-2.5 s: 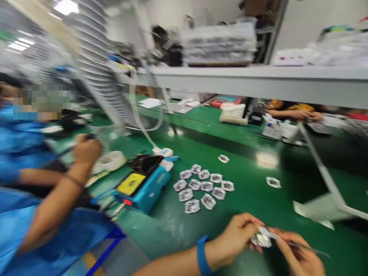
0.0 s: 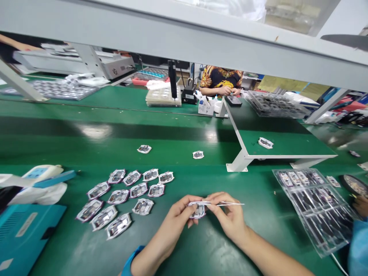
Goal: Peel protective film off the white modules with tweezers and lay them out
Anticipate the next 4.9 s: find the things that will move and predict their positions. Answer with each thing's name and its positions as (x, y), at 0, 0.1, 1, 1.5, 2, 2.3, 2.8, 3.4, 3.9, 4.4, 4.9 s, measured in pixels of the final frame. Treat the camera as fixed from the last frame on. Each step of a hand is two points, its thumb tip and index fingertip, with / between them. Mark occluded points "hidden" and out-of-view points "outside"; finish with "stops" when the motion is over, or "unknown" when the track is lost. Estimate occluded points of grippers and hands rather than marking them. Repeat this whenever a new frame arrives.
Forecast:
metal tweezers: (224, 204) (224, 206) (221, 193) (219, 188) (227, 204) (220, 210) (225, 197) (224, 191) (227, 194) (224, 196) (224, 201)
white module with purple rim: (198, 210) (198, 211) (145, 152) (145, 149) stops
white module: (144, 149) (144, 149) (144, 149) (130, 150) (198, 203) (197, 204) (200, 201) (184, 173) (198, 201) (199, 205) (198, 206)
left hand: (201, 203)/(204, 203) (201, 202)/(204, 203) (168, 151)/(167, 144) (143, 148)/(137, 144) (204, 209)/(202, 192) (203, 209)/(202, 193) (201, 206)/(202, 195) (188, 173)/(187, 164) (204, 201)/(202, 191) (205, 205)/(204, 196) (205, 202)/(205, 198)

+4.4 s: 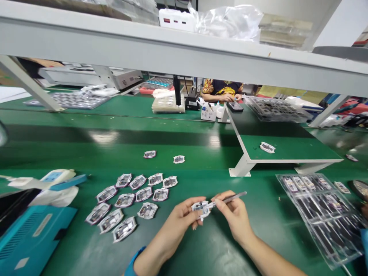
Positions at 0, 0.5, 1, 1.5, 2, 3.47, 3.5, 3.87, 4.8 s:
left hand: (207, 209)/(207, 200) (207, 206)/(208, 202) (208, 212)/(208, 204) (208, 214)/(209, 205) (209, 215)/(210, 206) (203, 203)/(208, 203) (203, 203)/(208, 204) (204, 206)/(209, 205) (206, 214)/(211, 205)

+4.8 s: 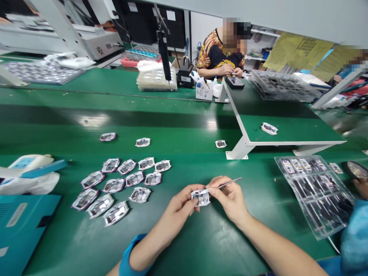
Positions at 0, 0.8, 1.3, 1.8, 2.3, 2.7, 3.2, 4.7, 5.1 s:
metal tweezers: (224, 185) (227, 184) (222, 190) (226, 204) (222, 192) (222, 190) (224, 190) (223, 182) (228, 186)
white module: (200, 197) (196, 198) (188, 207) (186, 212) (185, 211) (186, 210) (190, 207) (135, 145) (135, 145)
white module: (143, 142) (143, 142) (143, 142) (143, 142) (143, 142) (143, 142) (143, 142) (108, 142) (177, 186)
left hand: (201, 199)/(206, 190) (196, 188)/(202, 188) (200, 188)/(201, 194) (198, 189)/(199, 196) (200, 189)/(200, 196) (200, 189)/(200, 195) (200, 192)/(202, 192) (117, 137)/(112, 134) (188, 189)/(186, 173)
right hand: (210, 189)/(212, 189) (212, 186)/(213, 185) (207, 194)/(209, 195) (206, 201)/(205, 205) (206, 194)/(207, 195) (209, 193)/(208, 196) (210, 191)/(209, 193) (212, 185)/(211, 183) (217, 187)/(217, 186)

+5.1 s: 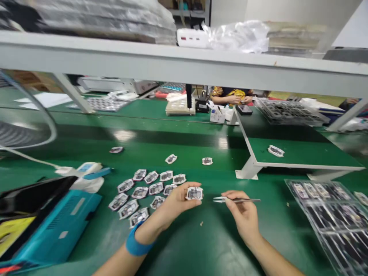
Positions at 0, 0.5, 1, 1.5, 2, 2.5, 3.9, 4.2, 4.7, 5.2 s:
metal tweezers: (237, 200) (229, 213) (232, 200) (232, 197) (232, 196) (233, 196) (234, 200) (231, 199) stops
white module: (194, 193) (207, 208) (208, 202) (208, 203) (210, 203) stops
left hand: (202, 200)/(200, 186) (216, 222)/(214, 210) (209, 203)/(212, 203) (211, 204)/(213, 202) (213, 210)/(214, 204) (213, 212)/(215, 204) (209, 200)/(213, 202) (211, 202)/(215, 204) (212, 209)/(216, 206) (212, 209)/(216, 206)
right hand: (227, 200)/(227, 200) (214, 214)/(213, 216) (221, 201)/(221, 203) (222, 196)/(223, 199) (220, 198)/(222, 199) (221, 197)/(222, 199) (221, 202)/(222, 201) (219, 201)/(220, 203) stops

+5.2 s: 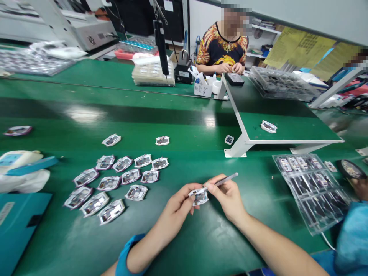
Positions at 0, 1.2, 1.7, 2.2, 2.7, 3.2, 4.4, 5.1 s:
metal tweezers: (220, 182) (220, 183) (221, 183) (221, 183) (222, 184) (225, 200) (221, 189) (219, 195)
white module: (199, 196) (198, 198) (198, 198) (198, 198) (198, 199) (194, 202) (193, 203) (190, 202)
left hand: (198, 195)/(203, 190) (197, 199)/(203, 191) (197, 198)/(203, 193) (197, 193)/(201, 192) (197, 188)/(199, 194) (197, 189)/(196, 196) stops
right hand: (207, 184)/(208, 186) (206, 187)/(208, 188) (207, 186)/(208, 187) (207, 186)/(207, 187) (208, 187)/(209, 186) (206, 200)/(205, 202) (207, 193)/(206, 194) (205, 196)/(203, 198)

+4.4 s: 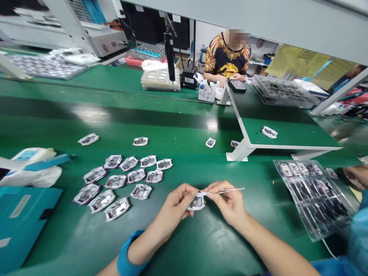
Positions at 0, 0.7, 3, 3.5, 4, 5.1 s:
metal tweezers: (223, 190) (221, 196) hidden hidden hidden (221, 199)
white module: (197, 202) (194, 201) (142, 141) stops
white module: (210, 143) (210, 143) (200, 150) (188, 164) (164, 195) (195, 202)
left hand: (201, 191)/(199, 198) (199, 192)/(198, 196) (207, 155)/(201, 149) unknown

